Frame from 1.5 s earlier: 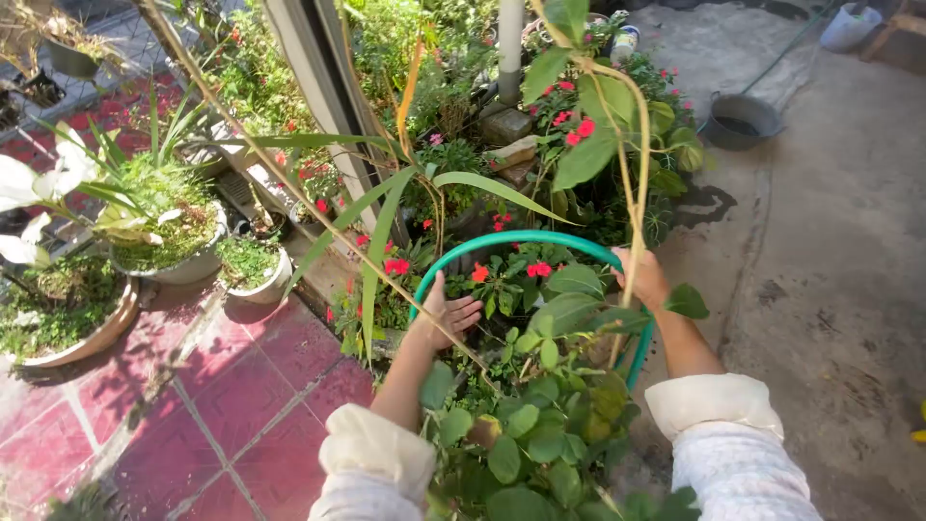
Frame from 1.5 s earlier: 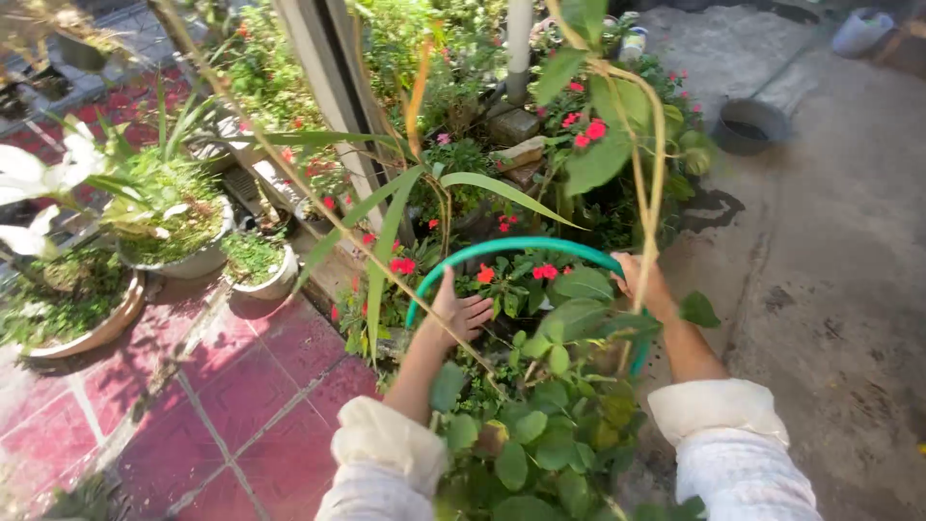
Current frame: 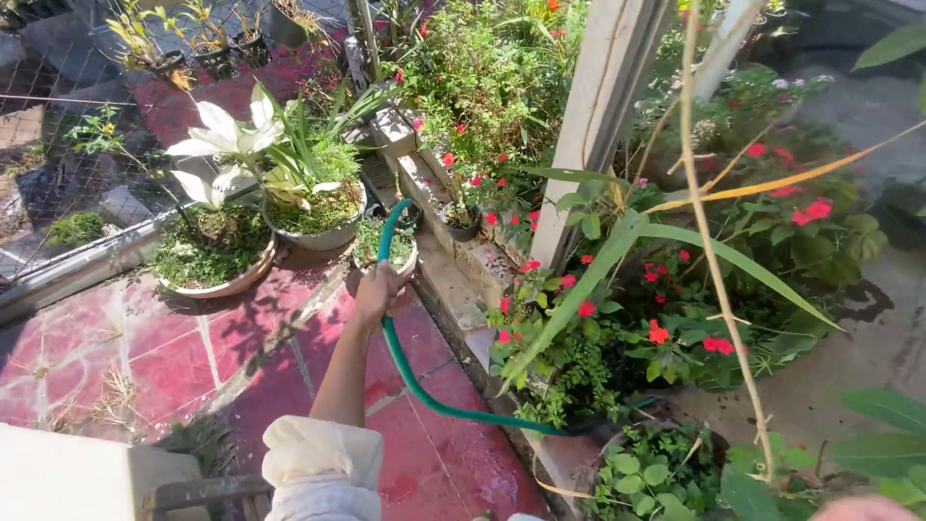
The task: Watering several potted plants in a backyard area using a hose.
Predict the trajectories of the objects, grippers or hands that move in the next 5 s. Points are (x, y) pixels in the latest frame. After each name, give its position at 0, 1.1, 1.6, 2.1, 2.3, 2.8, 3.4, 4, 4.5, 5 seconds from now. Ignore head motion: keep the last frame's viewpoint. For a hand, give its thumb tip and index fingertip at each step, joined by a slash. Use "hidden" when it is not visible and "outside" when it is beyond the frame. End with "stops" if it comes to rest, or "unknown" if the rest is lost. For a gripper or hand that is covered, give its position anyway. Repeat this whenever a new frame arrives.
green garden hose: (405, 372) (443, 214) (447, 223) (469, 278) (472, 300) (451, 293) (410, 282) (432, 253) (432, 248) (432, 237)
left hand: (386, 263)/(397, 277) (442, 231)/(452, 244) (448, 219)/(456, 232) (467, 230)/(473, 242) (464, 229)/(471, 241) (455, 211)/(460, 223) (447, 195)/(456, 210) (456, 187)/(460, 200) (448, 199)/(450, 210) (442, 194)/(447, 205)

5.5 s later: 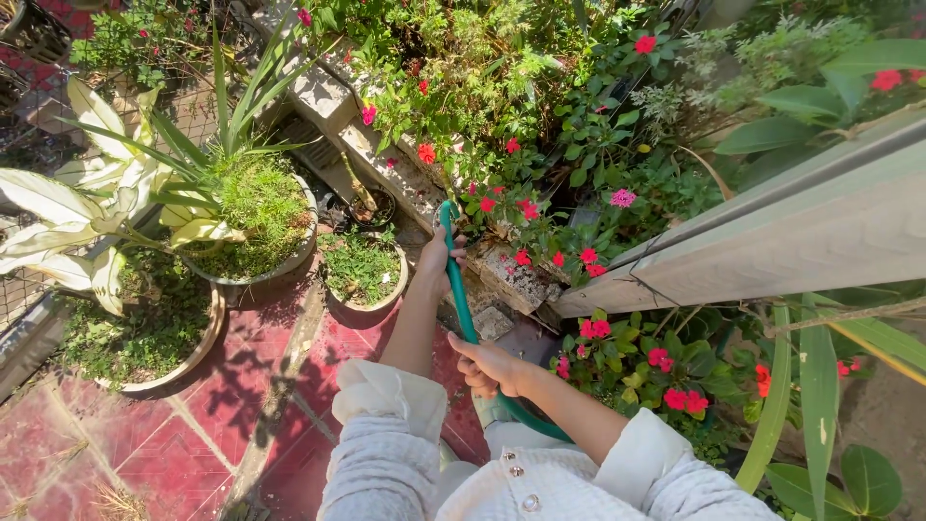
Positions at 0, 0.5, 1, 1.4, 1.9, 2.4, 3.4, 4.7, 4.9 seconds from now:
green garden hose: (463, 311) (462, 315) (453, 307) (471, 331) (470, 328) (471, 331) (451, 328) (390, 346) (391, 344)
left hand: (439, 227)/(456, 227) (439, 235)/(460, 234) (435, 270)/(463, 275) (451, 266)/(471, 278) (453, 275)/(470, 287) (455, 282)/(474, 292) (433, 303)/(454, 301) (394, 333)/(411, 331) (395, 335)/(413, 332)
right hand: (452, 333)/(487, 364) (451, 327)/(483, 361) (462, 313)/(478, 360) (473, 315)/(481, 356) (477, 319)/(486, 359) (479, 326)/(487, 368) (463, 342)/(471, 386) (407, 363)/(422, 396) (409, 362)/(423, 391)

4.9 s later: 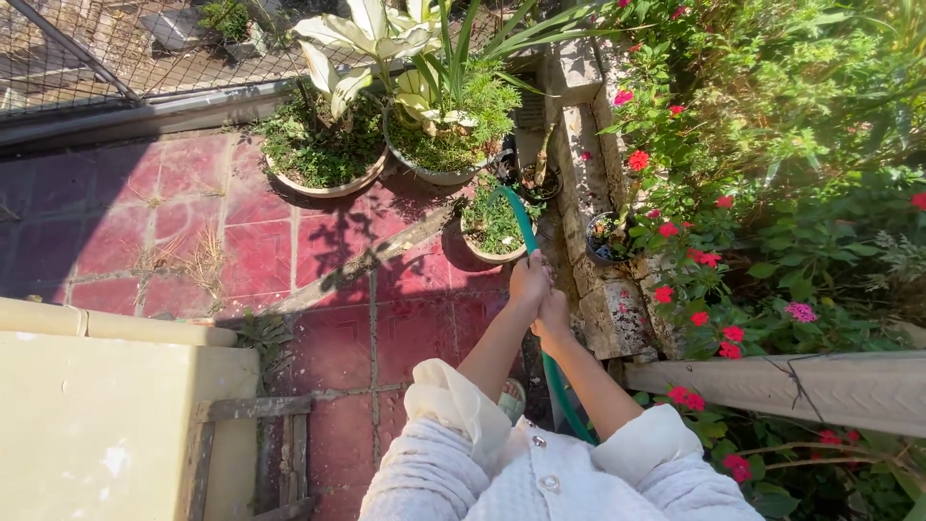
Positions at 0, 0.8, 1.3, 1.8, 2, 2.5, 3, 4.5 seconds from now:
green garden hose: (532, 252) (540, 258) (541, 258) (543, 260) (545, 261) (551, 259) stops
left hand: (536, 251)/(547, 261) (543, 258)/(551, 261) (544, 258)/(552, 261) (547, 260)/(555, 265) (549, 260)/(558, 264) stops
right hand: (542, 271)/(533, 300) (553, 270)/(540, 305) (553, 270)/(543, 304) (557, 272)/(545, 310) (559, 272)/(548, 310) stops

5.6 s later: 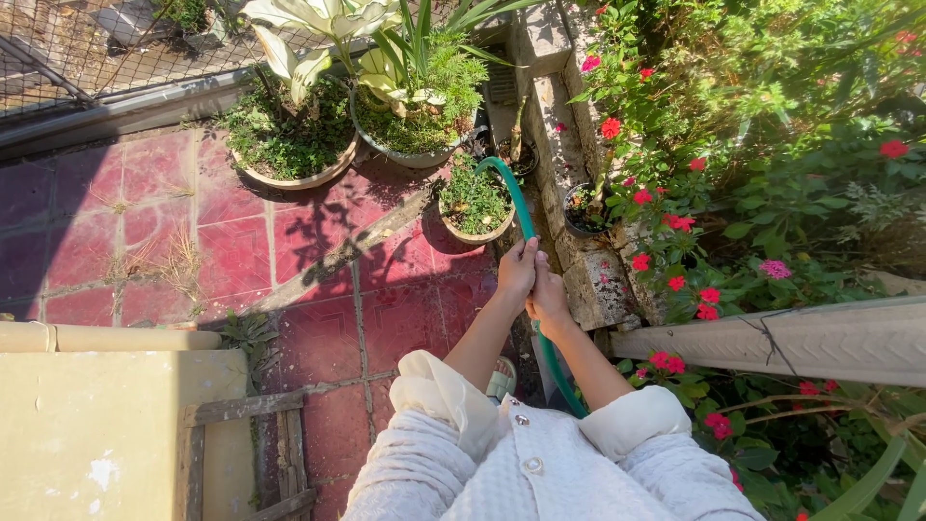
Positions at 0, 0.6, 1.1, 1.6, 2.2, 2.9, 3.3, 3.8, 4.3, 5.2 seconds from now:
green garden hose: (530, 239) (544, 232) (545, 232) (550, 231) (548, 230) (551, 229) (548, 227) (544, 221) (543, 212) (538, 199)
left hand: (534, 239)/(540, 238) (547, 234)/(555, 235) (549, 234)/(557, 239) (553, 233)/(559, 238) (552, 234)/(559, 239) (553, 231)/(562, 235) (550, 230)/(559, 234) (548, 224)/(556, 230) (547, 214)/(552, 219) (541, 202)/(546, 208)
right hand: (544, 252)/(533, 290) (556, 248)/(543, 285) (557, 249)/(544, 286) (561, 247)/(546, 283) (560, 248)/(546, 286) (561, 246)/(547, 282) (561, 244)/(547, 280) (558, 238)/(545, 275) (556, 226)/(545, 265) (550, 213)/(541, 252)

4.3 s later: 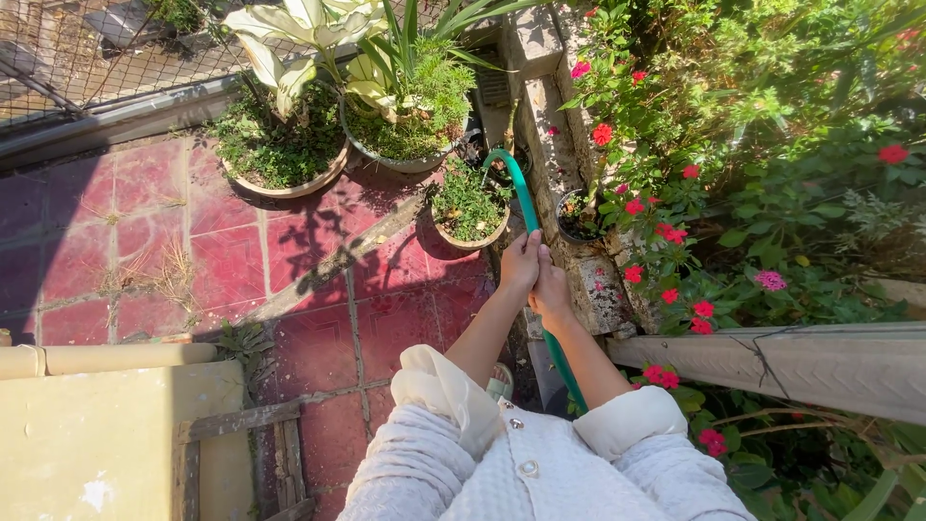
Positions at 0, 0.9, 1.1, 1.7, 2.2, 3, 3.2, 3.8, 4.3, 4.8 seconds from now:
green garden hose: (532, 230) (527, 217) (520, 218) (516, 217) (511, 220) (507, 222) (509, 222) (508, 220) (506, 224) (507, 232)
left hand: (537, 232)/(543, 236) (531, 219)/(537, 224) (524, 219)/(531, 222) (519, 218)/(525, 219) (515, 219)/(522, 221) (510, 222)/(518, 226) (512, 221)/(518, 220) (512, 221)/(520, 226) (509, 223)/(518, 229) (511, 232)/(518, 236)
right hand: (546, 246)/(536, 285) (540, 232)/(531, 272) (534, 230)/(525, 269) (528, 229)/(523, 269) (525, 230)/(523, 270) (521, 233)/(519, 271) (523, 233)/(520, 272) (523, 233)/(519, 272) (521, 236)/(518, 274) (523, 244)/(524, 283)

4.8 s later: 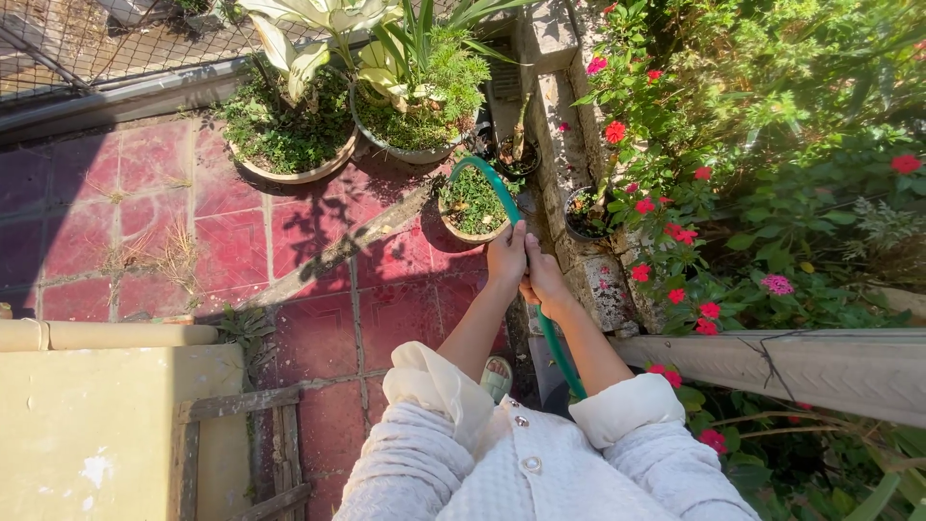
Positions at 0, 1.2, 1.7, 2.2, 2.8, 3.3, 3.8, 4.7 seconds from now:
green garden hose: (517, 223) (521, 222) (487, 251) (479, 266) (483, 226) (493, 214) (495, 219) (513, 226)
left hand: (520, 222)/(526, 228) (523, 226)/(530, 227) (463, 180)/(479, 183) (460, 207)/(468, 204) (427, 145)/(459, 169) (452, 140)/(478, 167) (448, 142)/(477, 163) (462, 143)/(483, 161)
right hand: (532, 235)/(531, 274) (534, 240)/(526, 279) (497, 245)/(495, 287) (451, 160)/(450, 175) (430, 124)/(423, 125) (431, 88)/(427, 85) (454, 105)/(444, 110) (483, 163)/(493, 197)

